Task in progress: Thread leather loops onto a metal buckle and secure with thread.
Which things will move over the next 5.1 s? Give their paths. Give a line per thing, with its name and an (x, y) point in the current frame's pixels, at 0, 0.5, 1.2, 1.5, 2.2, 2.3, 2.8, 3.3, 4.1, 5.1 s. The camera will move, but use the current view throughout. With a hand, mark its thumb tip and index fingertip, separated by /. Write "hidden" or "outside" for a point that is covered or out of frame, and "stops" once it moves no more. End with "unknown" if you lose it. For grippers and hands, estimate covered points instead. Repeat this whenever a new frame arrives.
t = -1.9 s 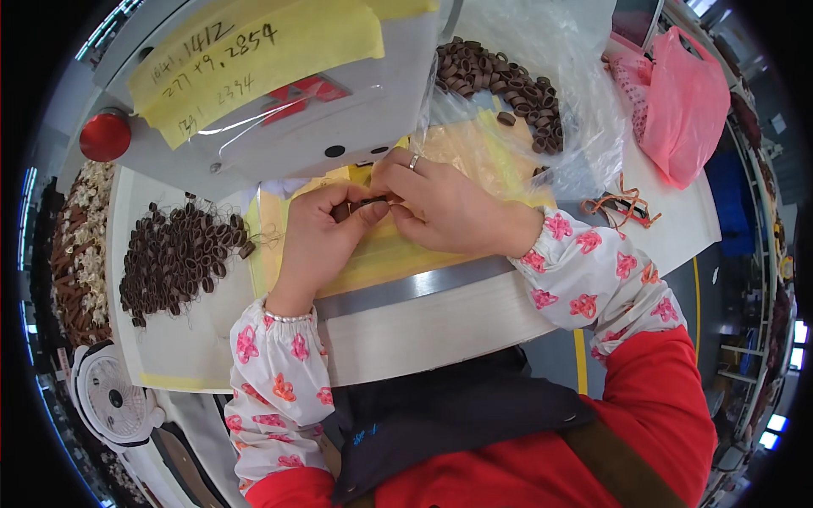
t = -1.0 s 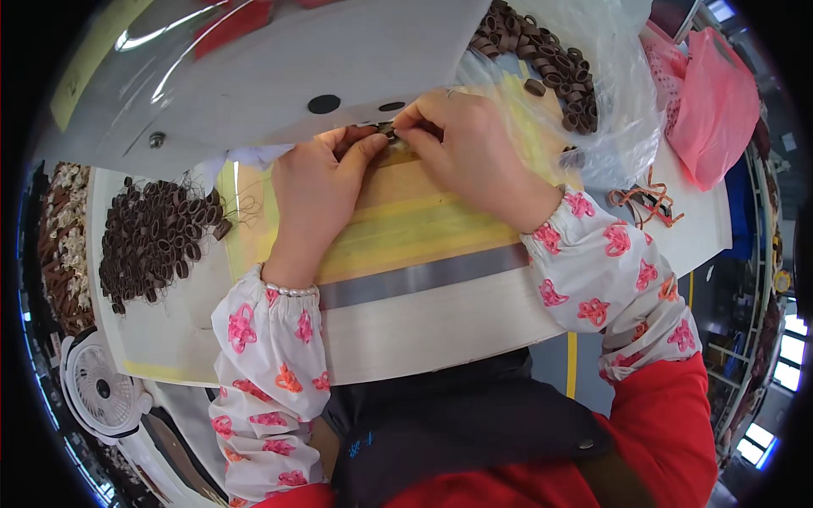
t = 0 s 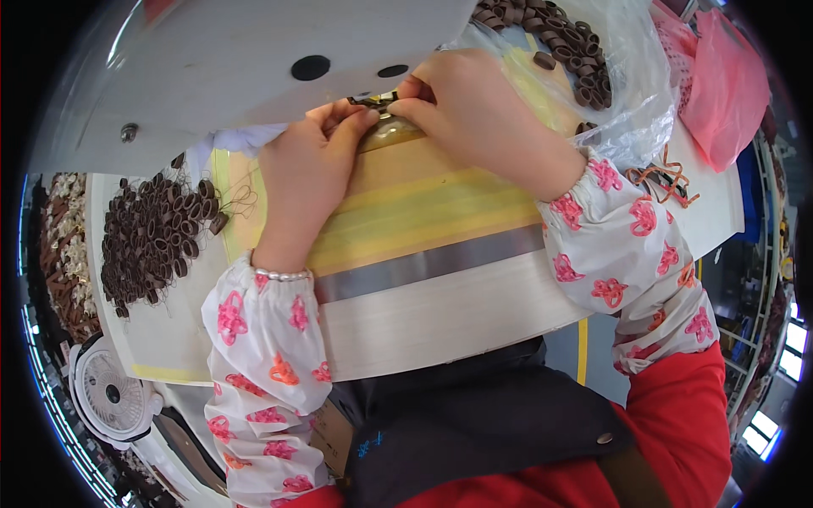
brown leather loop: (380, 109) (383, 109) (285, 179) (240, 221) (240, 221) (240, 221) (240, 221) (240, 221) (240, 221) hidden
brown leather loop: hidden hidden hidden hidden (388, 113) (383, 116) (386, 112) (379, 111) (377, 110) (221, 229)
left hand: (369, 110)/(358, 118) (371, 111)/(356, 116) (381, 176)/(389, 162) (383, 156)/(385, 143) (371, 125)/(354, 133) (370, 123)/(355, 131) (376, 120)/(360, 127) (370, 114)/(358, 125) (377, 130)/(360, 140) (370, 129)/(347, 118)
right hand: (407, 102)/(420, 97) (400, 104)/(418, 97) (406, 154)/(409, 141) (410, 189)/(413, 177) (411, 112)/(414, 105) (412, 110)/(414, 105) (411, 104)/(415, 100) (400, 105)/(412, 100) (444, 71)/(454, 64) (413, 124)/(405, 101)

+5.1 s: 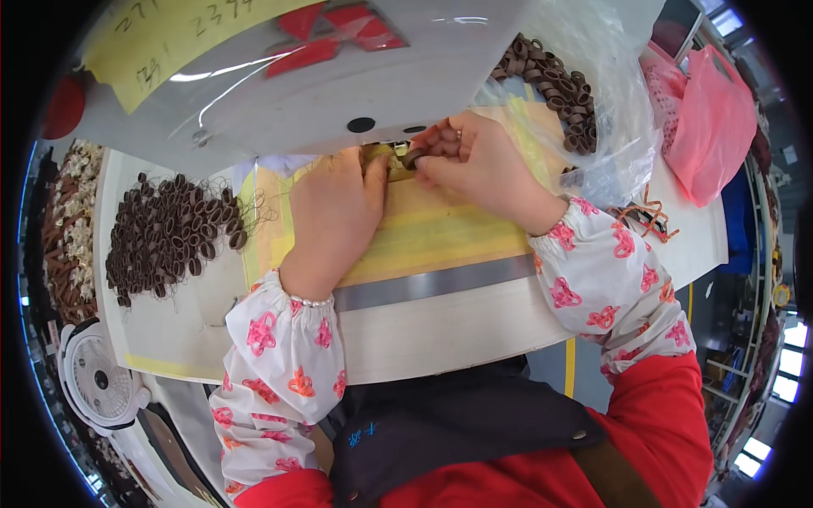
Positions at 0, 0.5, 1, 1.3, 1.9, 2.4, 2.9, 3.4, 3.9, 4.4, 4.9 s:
brown leather loop: hidden hidden hidden hidden (400, 175) (403, 147) (401, 147) (401, 147) (390, 147) (398, 147) (333, 170)
left hand: (385, 163)/(365, 151) (415, 199)/(409, 172) (395, 182)/(389, 169) (392, 192)/(393, 182) (394, 182)/(395, 164) (393, 154)/(380, 154) (389, 147)/(376, 149) (386, 149)/(366, 150) (378, 149)/(363, 153) (371, 164)/(365, 154) (413, 186)/(419, 179)
right hand: (422, 163)/(417, 141) (418, 179)/(410, 154) (410, 184)/(407, 171) (411, 203)/(396, 180) (413, 184)/(407, 161) (422, 147)/(424, 142) (415, 142)/(418, 137) (419, 143)/(429, 139) (410, 144)/(428, 144) (412, 151)/(429, 148) (423, 243)/(420, 230)

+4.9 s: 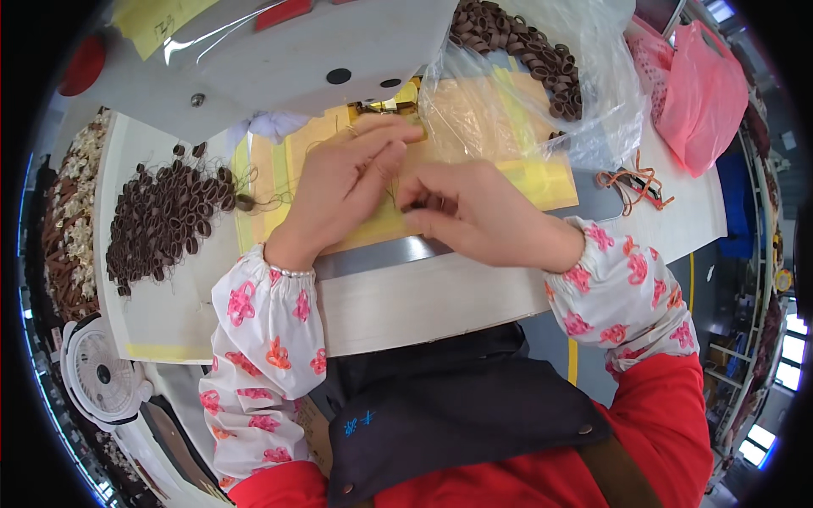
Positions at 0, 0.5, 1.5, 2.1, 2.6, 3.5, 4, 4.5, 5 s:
brown leather loop: (329, 141) (268, 170) (268, 170) (268, 170) (268, 170) hidden hidden hidden hidden
brown leather loop: hidden (383, 139) (395, 121) (390, 121) (392, 119) (311, 149) (264, 171) stops
left hand: (405, 150)/(411, 145) (382, 144)/(378, 131) (389, 123)/(373, 129) (379, 120)/(366, 131) (384, 122)/(373, 131) (325, 159)/(317, 134) (374, 140)/(366, 130) (376, 146)/(372, 137) (388, 156)/(383, 151)
right hand: (417, 206)/(413, 194) (400, 132)/(407, 123) (414, 117)/(418, 113) (408, 115)/(417, 111) (410, 116)/(423, 115) (533, 52)/(529, 40) (415, 150)/(404, 139) (410, 148)/(402, 121) (398, 165)/(385, 142)

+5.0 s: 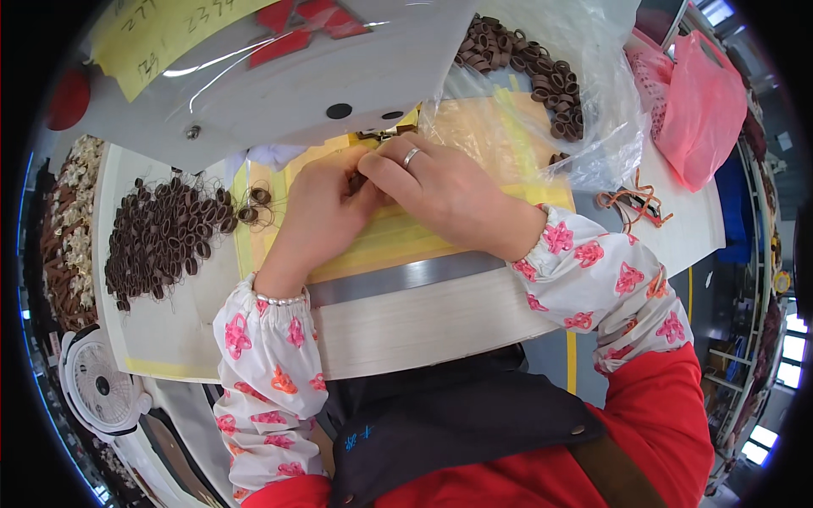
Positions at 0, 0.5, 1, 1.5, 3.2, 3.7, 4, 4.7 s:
brown leather loop: (392, 160) (390, 160) (388, 143) (390, 141) (257, 216) stops
left hand: (382, 182)/(377, 176) (390, 168)/(376, 164) (384, 146)/(367, 150) (385, 145)/(365, 155) (384, 178)/(388, 166) (377, 172)/(371, 158) (373, 155)/(361, 156) (380, 143)/(370, 142)
right hand: (393, 191)/(378, 170) (401, 166)/(403, 149) (405, 138)/(404, 131) (411, 135)/(417, 132) (410, 243)/(410, 227) (389, 159)/(399, 150) (399, 143)/(403, 133) (405, 139)/(412, 135)

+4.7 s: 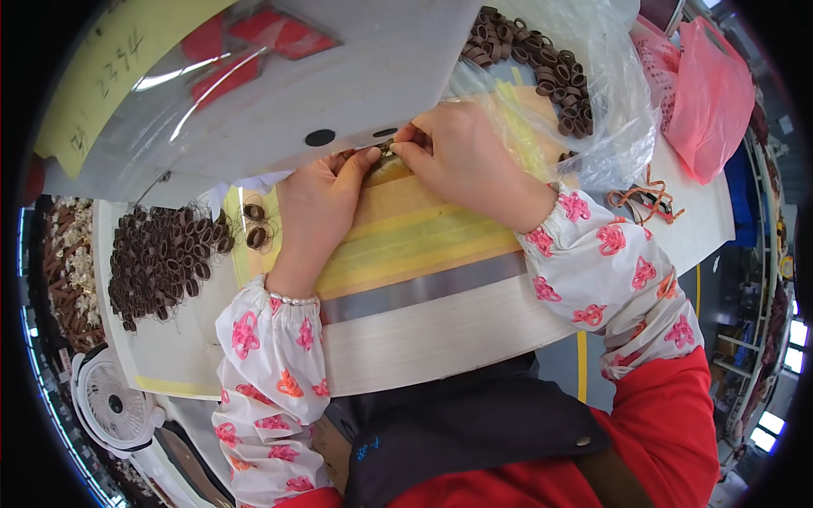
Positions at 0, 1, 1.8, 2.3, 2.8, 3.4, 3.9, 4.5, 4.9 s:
brown leather loop: (385, 151) (382, 152) (278, 196) stops
left hand: (378, 149)/(368, 148) (370, 160)/(358, 163) (267, 241)/(262, 255) (370, 173)/(353, 148) (395, 198)/(386, 191) (392, 180)/(378, 175) (379, 157)/(367, 157) (375, 151)/(361, 155) (371, 153)/(355, 157)
right hand: (405, 144)/(412, 139) (402, 146)/(413, 145) (491, 53)/(491, 40) (447, 108)/(426, 91) (397, 209)/(381, 181) (400, 183)/(396, 161) (405, 147)/(407, 139) (406, 140)/(413, 138) (401, 140)/(412, 134)

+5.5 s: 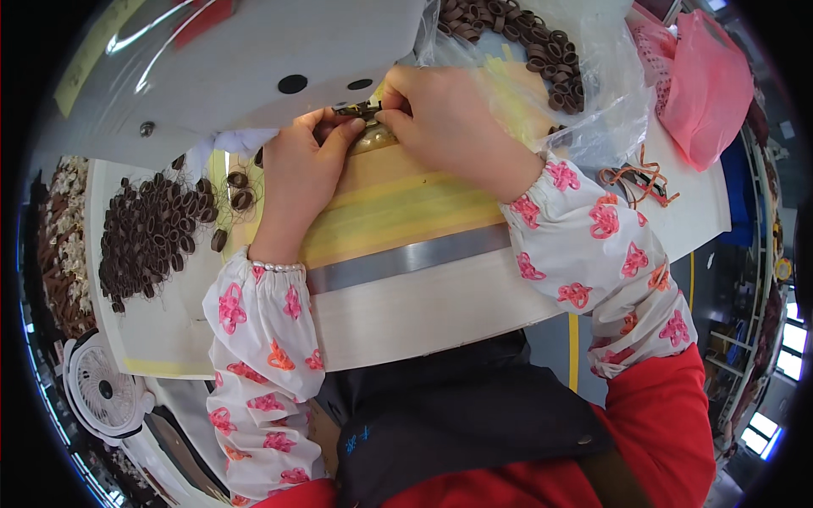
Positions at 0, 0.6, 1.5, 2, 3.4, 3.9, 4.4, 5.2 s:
brown leather loop: (370, 117) (325, 149) (254, 212) (254, 212) (254, 212) hidden hidden hidden
brown leather loop: hidden hidden (370, 121) (375, 125) (362, 122) (280, 174) stops
left hand: (361, 122)/(342, 130) (372, 182)/(381, 168) (364, 134)/(351, 138) (359, 125)/(351, 128) (350, 125)/(340, 137) (272, 196)/(261, 208) (355, 141)/(339, 110) (376, 150)/(369, 154)
right hand: (391, 113)/(398, 107) (377, 144)/(385, 142) (385, 122)/(391, 111) (386, 114)/(395, 109) (384, 115)/(399, 111) (524, 29)/(533, 24) (527, 32)/(541, 27) (388, 161)/(370, 132)

